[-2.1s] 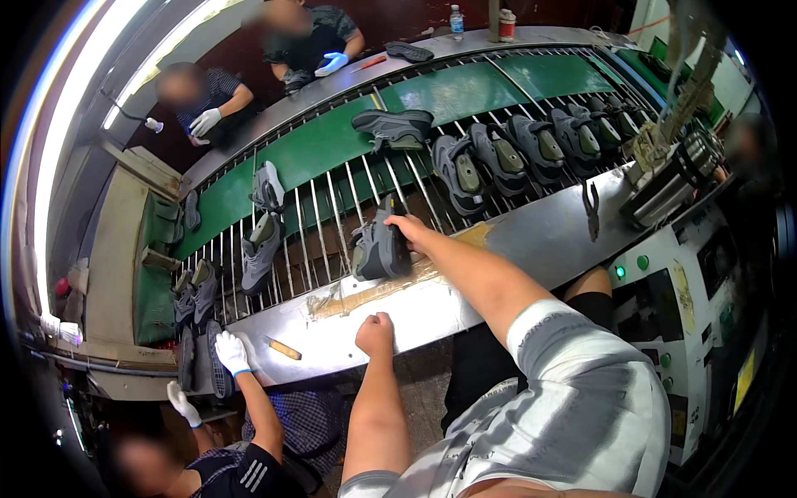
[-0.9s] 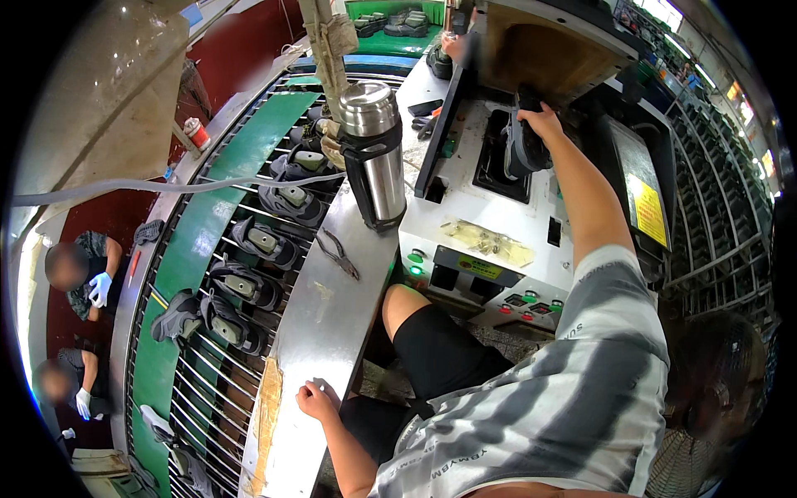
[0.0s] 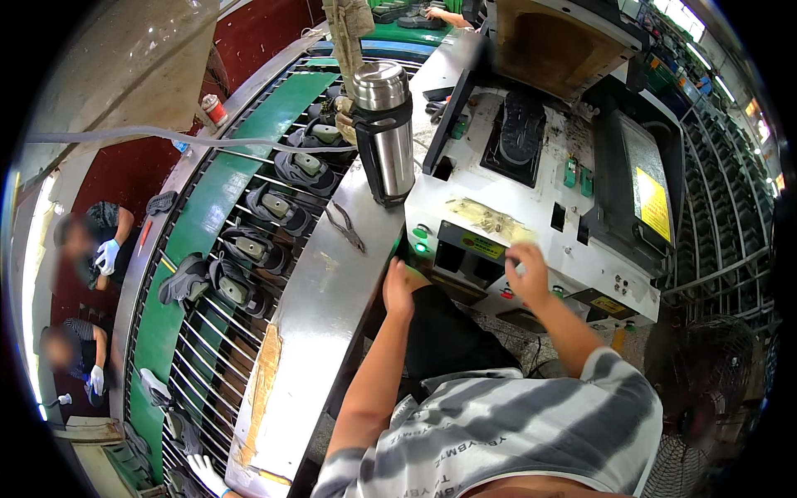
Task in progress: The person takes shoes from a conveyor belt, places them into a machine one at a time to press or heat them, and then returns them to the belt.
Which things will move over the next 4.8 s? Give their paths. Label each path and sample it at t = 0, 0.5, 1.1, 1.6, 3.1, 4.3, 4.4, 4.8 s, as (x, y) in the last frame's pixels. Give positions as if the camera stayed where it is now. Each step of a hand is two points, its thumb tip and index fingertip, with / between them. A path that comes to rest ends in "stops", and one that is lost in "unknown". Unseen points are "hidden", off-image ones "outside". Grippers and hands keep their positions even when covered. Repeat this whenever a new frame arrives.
gray sneaker: (186, 281) (186, 281) (186, 281) (186, 275) (328, 298) (308, 309) (306, 312) (314, 311)
gray sneaker: hidden hidden hidden hidden hidden (647, 208) (647, 208) (631, 186)
left hand: (397, 264)/(396, 258) (362, 296)/(371, 288) (202, 312)/(209, 311) (190, 281)/(197, 285) (314, 322)/(301, 322) (305, 300)/(275, 292) (304, 301)/(275, 292) (310, 311)/(284, 299)
right hand: (511, 261)/(512, 253) (415, 322)/(413, 320) (311, 314)/(312, 309) (316, 314)/(315, 311) (392, 425)/(395, 417) (602, 244)/(610, 240) (610, 236)/(622, 230) (624, 183)/(648, 181)

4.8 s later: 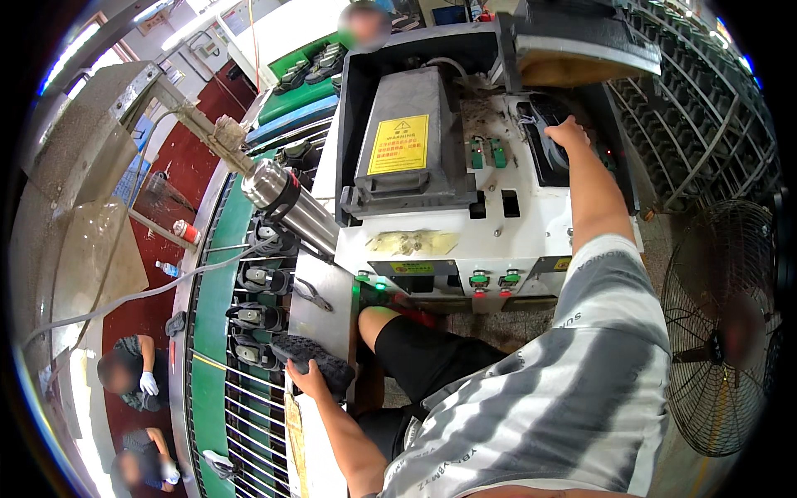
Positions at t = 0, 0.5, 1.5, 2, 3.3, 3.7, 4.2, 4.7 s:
gray sneaker: (314, 362) (309, 366) (306, 377) (305, 380) (552, 134) stops
gray sneaker: (550, 131) (586, 163) (245, 422) (250, 407) stops
left hand: (309, 363)/(287, 360) (336, 379)/(320, 377) (254, 430)/(253, 431) (266, 416)/(261, 425) (327, 385)/(331, 385) (343, 370)/(347, 369) (508, 295)/(510, 294) (356, 370)/(357, 368)
right hand: (544, 132)/(571, 115) (565, 183)/(597, 173) (336, 380)/(329, 345) (324, 376)/(318, 355) (550, 137)/(559, 114) (549, 143)/(563, 126) (623, 265)/(620, 273) (443, 280)/(444, 271)

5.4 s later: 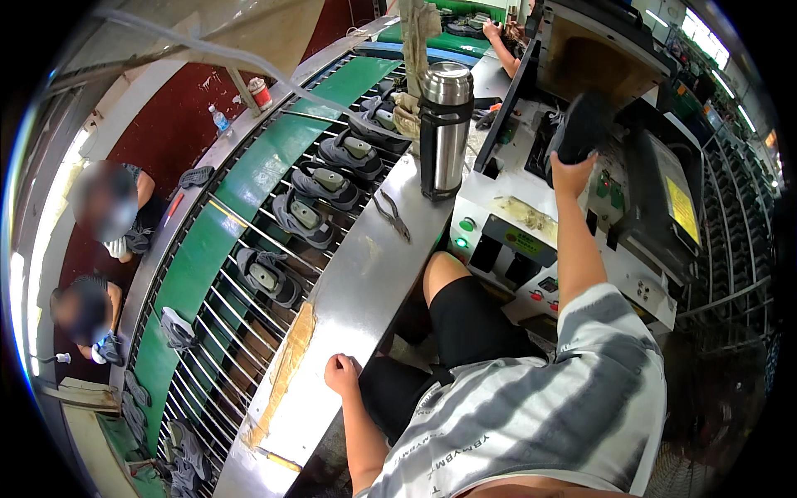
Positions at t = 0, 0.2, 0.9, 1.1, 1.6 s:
gray sneaker: (578, 131) (580, 179) (263, 352) (239, 330) (245, 304)
left hand: (341, 357)/(343, 356) (349, 344)/(346, 341) (268, 390)/(263, 371) (240, 346)/(242, 337) (277, 316)/(260, 327)
right hand: (555, 154)/(596, 153) (547, 195)/(576, 191) (402, 346)/(379, 334) (423, 317)/(418, 309) (432, 295)/(435, 294)

